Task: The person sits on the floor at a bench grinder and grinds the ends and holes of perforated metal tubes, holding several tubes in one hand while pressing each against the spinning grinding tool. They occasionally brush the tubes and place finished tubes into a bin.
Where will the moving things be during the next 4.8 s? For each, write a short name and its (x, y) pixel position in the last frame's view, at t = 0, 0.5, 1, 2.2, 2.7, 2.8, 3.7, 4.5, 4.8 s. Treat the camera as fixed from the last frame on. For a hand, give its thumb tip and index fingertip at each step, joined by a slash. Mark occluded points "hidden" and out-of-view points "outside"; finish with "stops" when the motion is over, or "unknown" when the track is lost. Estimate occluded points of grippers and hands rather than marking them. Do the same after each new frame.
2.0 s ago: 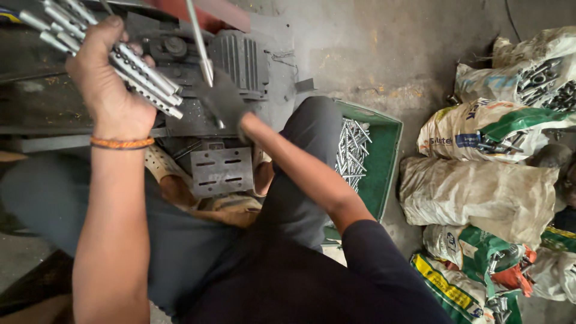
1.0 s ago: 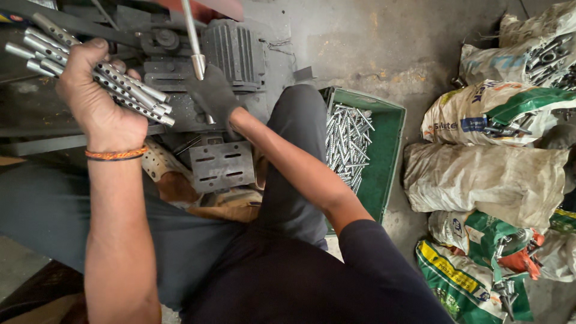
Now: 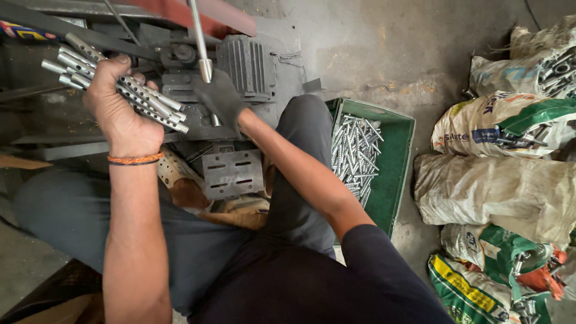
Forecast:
bundle of perforated metal tubes: (117, 85) (113, 80) (77, 59) (61, 28) (69, 13) (70, 10) (70, 1) outside outside
steel rod tool with handle: (206, 69) (187, 57) (167, 36) (161, 12) outside outside outside outside outside
perforated metal tube: (198, 27) (170, 8) outside outside outside outside outside outside outside
left hand: (122, 59)/(117, 67) (115, 53)/(102, 57) (58, 18)/(64, 32) outside outside outside outside outside outside
right hand: (190, 78)/(200, 87) (173, 84)/(174, 76) (173, 81)/(155, 63) (163, 56)/(147, 37) (167, 48)/(140, 22) (167, 45)/(139, 17) outside/(148, 10) outside outside

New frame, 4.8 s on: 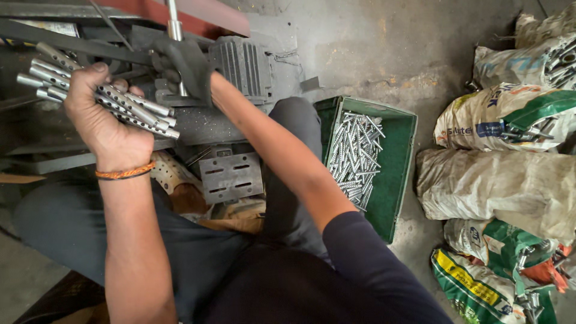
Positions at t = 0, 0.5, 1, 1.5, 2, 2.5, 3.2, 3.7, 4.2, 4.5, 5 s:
bundle of perforated metal tubes: (101, 94) (89, 81) (73, 82) (66, 83) (65, 82) (65, 75) (75, 81) (56, 75) (145, 96) (19, 92) (112, 120)
steel rod tool with handle: (175, 31) (160, 3) outside outside outside outside (133, 22) (191, 86) (224, 135) (275, 132) (222, 154)
perforated metal tube: (172, 9) outside outside outside outside outside outside (164, 54) (165, 94) (148, 93) (113, 90)
left hand: (96, 65)/(95, 73) (86, 52)/(85, 60) (69, 52)/(67, 61) (63, 52)/(60, 61) (63, 52)/(60, 61) (65, 45)/(60, 55) (74, 48)/(69, 57) (104, 76)/(21, 55) (123, 100)/(122, 99) (17, 78)/outside (69, 69)/(75, 74)
right hand: (149, 38)/(156, 53) (132, 9)/(148, 26) outside/(121, 27) outside/(107, 25) outside/(98, 20) outside/(98, 9) (103, 21)/(113, 47) (183, 110)/(182, 100) (235, 168)/(230, 148) (294, 162)/(284, 155) (249, 179)/(248, 185)

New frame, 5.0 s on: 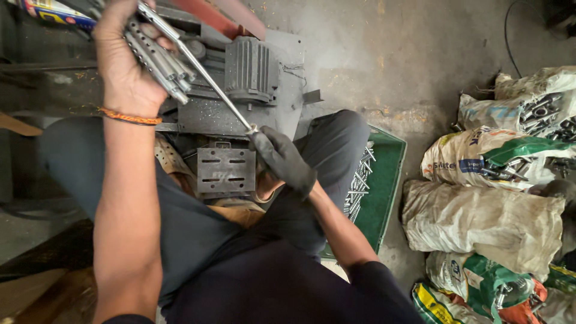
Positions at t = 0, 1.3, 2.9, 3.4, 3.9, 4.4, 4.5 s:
bundle of perforated metal tubes: (151, 52) (142, 23) (120, 7) (116, 19) (137, 19) (159, 18) (149, 17)
steel rod tool with handle: (236, 112) (213, 41) outside outside (351, 118) (274, 104) (246, 108)
perforated metal tube: (160, 24) outside outside outside (381, 115) hidden hidden
left hand: outside/(132, 3) (160, 2)/outside outside outside unknown
right hand: (257, 139)/(253, 148) (192, 54)/(194, 58) outside outside (344, 97)/(336, 118) (283, 136)/(273, 140) (261, 138)/(256, 138)

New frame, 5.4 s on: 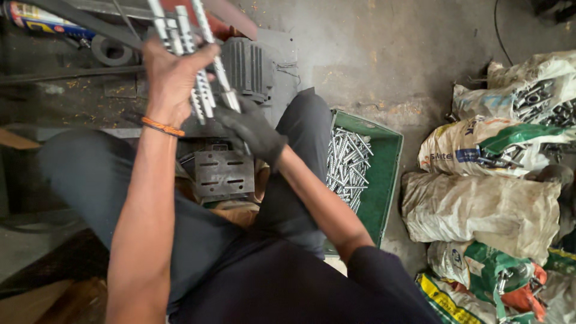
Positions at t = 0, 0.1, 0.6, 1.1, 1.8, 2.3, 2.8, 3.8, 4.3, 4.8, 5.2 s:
bundle of perforated metal tubes: (187, 61) (161, 49) (125, 38) (136, 33) (137, 42) (139, 41) (135, 40) (112, 26) (119, 24) (134, 23) (142, 26)
steel rod tool with handle: (231, 99) (222, 87) (205, 57) (209, 55) (205, 54) (202, 51) (197, 42) (195, 5) outside outside outside
perforated metal tube: (210, 40) (205, 37) (199, 11) (206, 11) (202, 10) (200, 3) outside outside outside outside outside
left hand: (210, 47)/(198, 37) (188, 29)/(171, 25) outside/(124, 10) outside/(139, 9) (142, 3)/(140, 16) (142, 5)/(141, 17) (137, 0)/(136, 15) outside outside outside outside/(141, 0)
right hand: (219, 114)/(218, 115) (210, 101)/(211, 102) (185, 59)/(194, 73) (194, 57)/(197, 73) (185, 54)/(190, 70) (184, 53)/(187, 68) (179, 47)/(183, 62) (170, 12)/(173, 20) outside/(172, 11) outside outside

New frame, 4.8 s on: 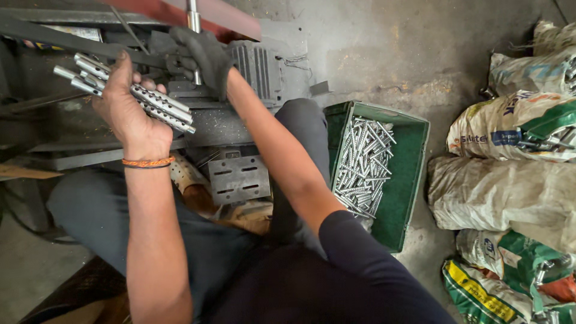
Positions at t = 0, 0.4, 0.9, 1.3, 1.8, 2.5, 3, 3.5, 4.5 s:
bundle of perforated metal tubes: (128, 93) (136, 93) (134, 95) (133, 91) (135, 91) (134, 89) (108, 61) (200, 95) (164, 111)
steel rod tool with handle: (193, 22) (197, 22) (203, 22) (204, 21) (206, 22) (193, 39) (215, 86) (248, 122) (263, 167)
perforated metal tube: (192, 5) (196, 6) (203, 6) (203, 4) (205, 3) (185, 4) (196, 40) (224, 96) (184, 99)
left hand: (123, 55)/(124, 67) (130, 56)/(131, 67) (130, 58)/(132, 68) (128, 55)/(129, 68) (131, 55)/(132, 67) (135, 51)/(133, 64) (147, 54)/(85, 49) (183, 108)/(186, 93) (155, 73)/(153, 84)
right hand: (166, 24)/(169, 36) (174, 24)/(168, 34) (177, 23)/(177, 36) (179, 20)/(186, 36) (182, 22)/(186, 38) (165, 41)/(170, 56) (200, 99)/(209, 108) (239, 146)/(237, 133) (281, 202)/(282, 203)

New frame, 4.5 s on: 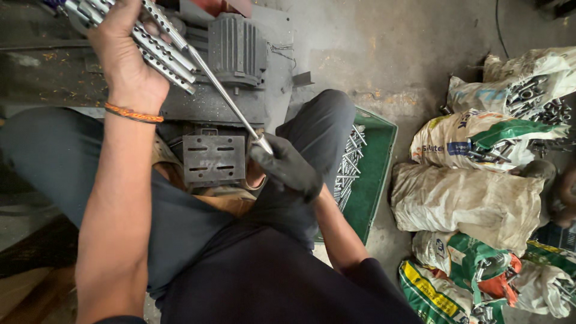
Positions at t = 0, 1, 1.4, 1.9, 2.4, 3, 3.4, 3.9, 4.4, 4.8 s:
bundle of perforated metal tubes: (140, 38) (121, 31) (98, 13) (103, 9) (111, 0) (115, 12) (145, 20) (130, 24) (144, 23) outside
steel rod tool with handle: (239, 115) (207, 51) (182, 34) outside outside (348, 112) (324, 116) (237, 104) (217, 66) (196, 41)
perforated metal tube: (164, 23) outside outside outside outside (386, 115) hidden hidden hidden hidden
perforated metal tube: hidden hidden hidden hidden hidden hidden hidden (155, 10) (200, 3) outside
left hand: outside/(131, 5) outside/(119, 2) outside outside outside outside outside outside outside outside
right hand: (255, 152)/(255, 158) (187, 55)/(194, 63) (163, 33)/(165, 48) outside/(151, 2) outside (362, 93)/(355, 107) (319, 126)/(305, 137) (250, 132)/(250, 128) (199, 76)/(201, 75) (174, 41)/(184, 50)

